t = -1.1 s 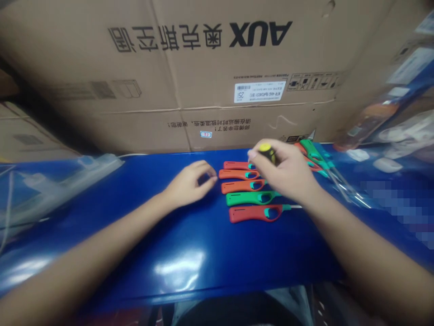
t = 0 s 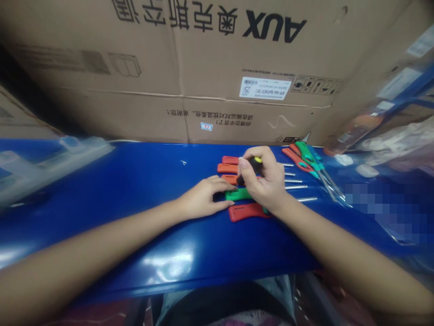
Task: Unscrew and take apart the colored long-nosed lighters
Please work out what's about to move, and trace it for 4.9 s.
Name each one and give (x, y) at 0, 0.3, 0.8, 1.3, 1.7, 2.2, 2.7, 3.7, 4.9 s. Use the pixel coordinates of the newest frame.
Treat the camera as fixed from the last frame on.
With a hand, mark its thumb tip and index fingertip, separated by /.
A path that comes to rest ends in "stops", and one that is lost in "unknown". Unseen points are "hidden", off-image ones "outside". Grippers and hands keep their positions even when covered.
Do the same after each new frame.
black and yellow screwdriver: (250, 169) (232, 162) (230, 166) (237, 164) (239, 165) (241, 162) (242, 164) (239, 164) (243, 163)
right hand: (239, 161)/(241, 161) (219, 161)/(229, 163) (222, 169)/(219, 164) (231, 161)/(231, 162) (234, 165)/(232, 157) stops

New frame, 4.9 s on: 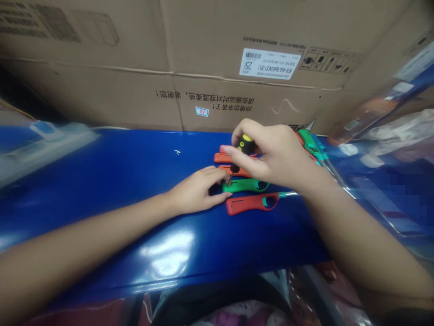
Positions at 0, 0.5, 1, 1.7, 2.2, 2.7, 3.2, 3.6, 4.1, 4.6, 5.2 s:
right hand: (234, 152)/(231, 142) (231, 152)/(223, 133) (233, 150)/(229, 141) (235, 152)/(228, 139) (230, 155)/(229, 145) (233, 155)/(228, 142) (234, 151)/(229, 141) (237, 150)/(229, 139) (238, 154)/(225, 134) (240, 155)/(228, 134) (239, 153)/(228, 128)

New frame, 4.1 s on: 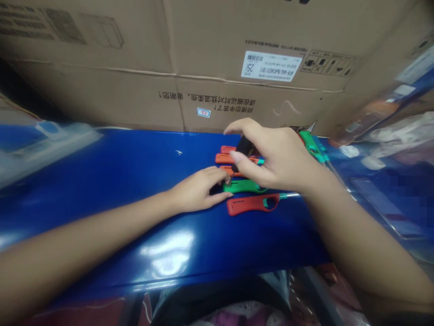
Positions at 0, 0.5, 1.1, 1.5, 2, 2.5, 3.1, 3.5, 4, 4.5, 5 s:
black and yellow screwdriver: (241, 151) (242, 151) (242, 151) (245, 152) (245, 153) (244, 150) (245, 150) (261, 144) (245, 181) stops
left hand: (233, 195)/(231, 187) (232, 195)/(231, 187) (232, 195)/(231, 187) (232, 195)/(230, 187) (232, 195)/(231, 186) (232, 195)/(230, 187) (232, 195)/(231, 187) (231, 195)/(229, 188) (234, 189)/(231, 188) (234, 184)/(225, 183) (230, 186)/(225, 185)
right hand: (240, 155)/(227, 135) (242, 156)/(230, 135) (241, 154)/(230, 129) (238, 149)/(231, 128) (237, 157)/(231, 138) (240, 154)/(234, 139) (235, 152)/(230, 132) (250, 150)/(252, 154) (245, 197)/(245, 191) (249, 196)/(245, 192) (248, 196)/(247, 192)

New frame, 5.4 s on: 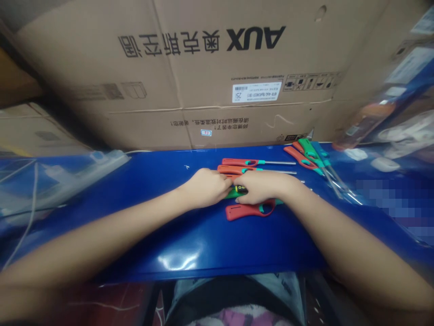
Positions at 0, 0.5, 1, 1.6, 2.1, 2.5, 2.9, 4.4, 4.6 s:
black and yellow screwdriver: (239, 190) (241, 189) (241, 189) (240, 190) (242, 189) (238, 145) (216, 153) (224, 149) (224, 148)
left hand: (230, 189)/(220, 190) (210, 161)/(202, 167) (188, 161)/(182, 167) (189, 157)/(185, 166) (223, 185)/(229, 177) stops
right hand: (242, 200)/(242, 197) (242, 201)/(243, 197) (240, 200)/(243, 197) (240, 199)/(242, 198) (237, 195)/(239, 195) (228, 138)/(229, 137) (207, 149)/(208, 143) (215, 149)/(220, 149) (219, 147)/(221, 148)

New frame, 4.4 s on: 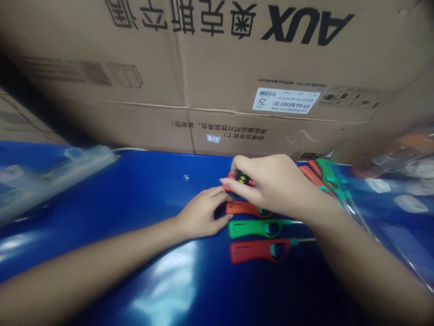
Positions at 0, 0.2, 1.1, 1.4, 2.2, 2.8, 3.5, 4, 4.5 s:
right hand: (231, 180)/(236, 176) (237, 179)/(238, 177) (241, 177)/(239, 174) (238, 179)/(235, 172) (233, 183)/(233, 175) (231, 188)/(231, 180) (236, 181)/(232, 169) (235, 188)/(230, 179) (238, 183)/(233, 173)

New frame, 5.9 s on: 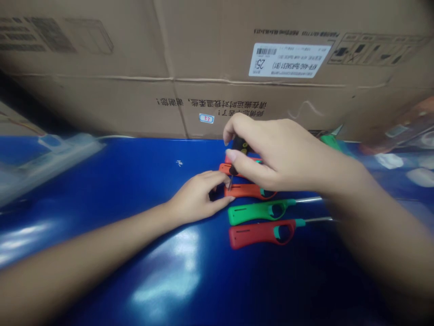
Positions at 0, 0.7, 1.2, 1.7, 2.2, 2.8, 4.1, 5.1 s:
black and yellow screwdriver: (238, 154) (241, 157) (244, 157) (239, 156) (236, 158) (240, 156) (243, 184) (244, 185)
left hand: (232, 197)/(229, 191) (232, 197)/(230, 191) (232, 197)/(229, 191) (232, 197)/(228, 191) (232, 197)/(230, 191) (233, 197)/(229, 190) (228, 189)/(225, 191) (178, 156)/(174, 163)
right hand: (231, 153)/(230, 147) (234, 151)/(228, 142) (236, 154)/(231, 145) (233, 158)/(229, 145) (236, 163)/(224, 146) (241, 161)/(224, 145) (251, 194)/(243, 191) (254, 196)/(252, 195)

